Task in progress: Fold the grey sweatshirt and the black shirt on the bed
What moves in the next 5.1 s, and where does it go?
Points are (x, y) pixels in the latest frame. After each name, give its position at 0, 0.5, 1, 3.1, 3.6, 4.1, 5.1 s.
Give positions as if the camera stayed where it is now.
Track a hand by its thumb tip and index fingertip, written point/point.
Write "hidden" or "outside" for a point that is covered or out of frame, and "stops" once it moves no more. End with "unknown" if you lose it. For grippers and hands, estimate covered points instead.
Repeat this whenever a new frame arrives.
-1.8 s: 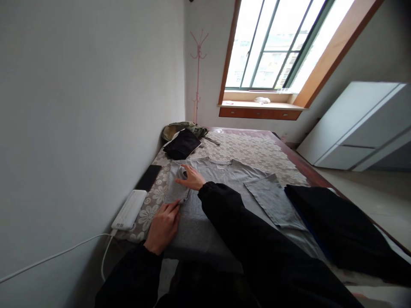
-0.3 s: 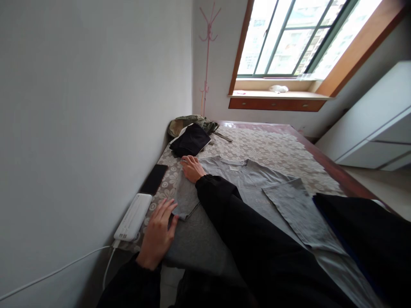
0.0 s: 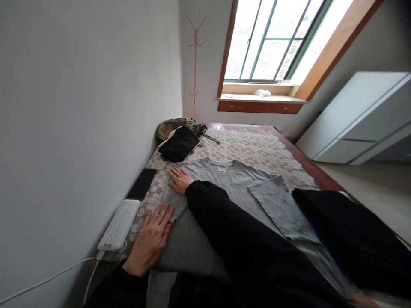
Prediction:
grey shirt: (217, 216) (217, 216) (217, 216) (216, 215) (223, 234) (227, 231) (227, 238)
left hand: (169, 226)/(175, 209) (185, 194)/(181, 184) (192, 181)/(180, 171) unknown
right hand: (168, 185)/(167, 173) (253, 180)/(252, 172) (259, 182)/(268, 175) outside/(303, 297) outside outside outside

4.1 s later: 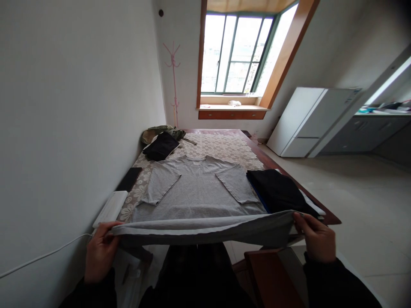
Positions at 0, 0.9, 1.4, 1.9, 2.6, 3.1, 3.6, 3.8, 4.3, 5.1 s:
grey shirt: (199, 205) (198, 208) (199, 213) (200, 219) (200, 193) stops
left hand: (123, 230)/(122, 226) (103, 239)/(110, 239) unknown
right hand: (293, 214)/(293, 218) (313, 234)/(307, 232) unknown

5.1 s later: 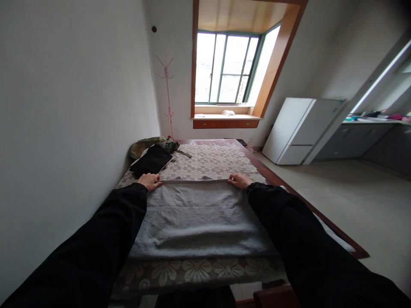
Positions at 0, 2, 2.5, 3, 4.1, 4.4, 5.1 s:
grey shirt: (196, 216) hidden hidden (196, 246) (193, 213) stops

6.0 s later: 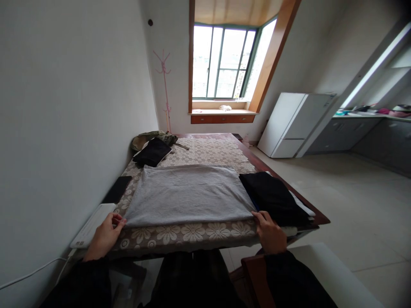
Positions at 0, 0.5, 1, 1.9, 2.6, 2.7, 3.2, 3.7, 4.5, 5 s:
grey shirt: (189, 196) (190, 206) (190, 210) (192, 219) (191, 199) stops
left hand: (125, 219)/(121, 221) (111, 235)/(108, 237) (121, 254)/(126, 237) (94, 250)/(93, 243) (138, 181)/(137, 180) (139, 182)/(139, 181) (141, 183)/(141, 183) (178, 195)/(179, 187) (188, 197)/(186, 186) (176, 195)/(170, 185)
right hand: (259, 222)/(252, 214) (274, 236)/(262, 227) (265, 241)/(254, 230) (290, 238)/(282, 233) (243, 184)/(243, 183) (242, 183)/(242, 183) (240, 186)/(238, 181) (210, 193)/(207, 183) (211, 193)/(214, 182) (218, 191)/(221, 181)

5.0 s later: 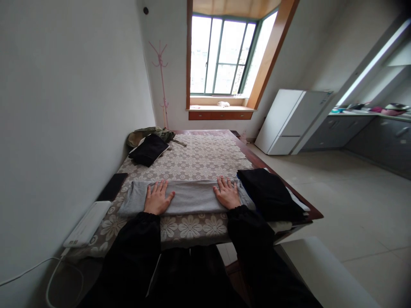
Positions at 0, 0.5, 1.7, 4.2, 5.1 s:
left hand: (172, 193)/(166, 182) (167, 193)/(159, 184) (179, 208)/(179, 194) unknown
right hand: (215, 189)/(218, 179) (215, 189)/(222, 179) (206, 205)/(209, 192) unknown

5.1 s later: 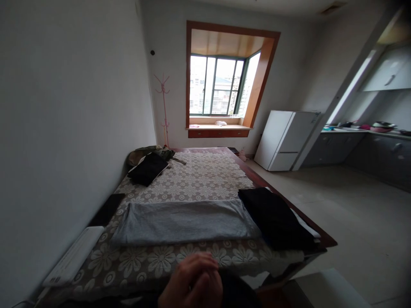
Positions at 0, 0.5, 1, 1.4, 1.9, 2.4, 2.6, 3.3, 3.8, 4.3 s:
grey shirt: (186, 222) (186, 222) (186, 222) (186, 222) (186, 222) (186, 222) (186, 222) (172, 218) (195, 216) hidden
left hand: (210, 278)/(218, 269) (186, 214)/(187, 204) (181, 215)/(183, 203) (161, 214)/(162, 203) (136, 216)/(129, 208) (128, 223)/(119, 232) (129, 221)/(121, 230) (116, 206)/(118, 203) (197, 200)/(197, 189) (224, 266)/(232, 256)

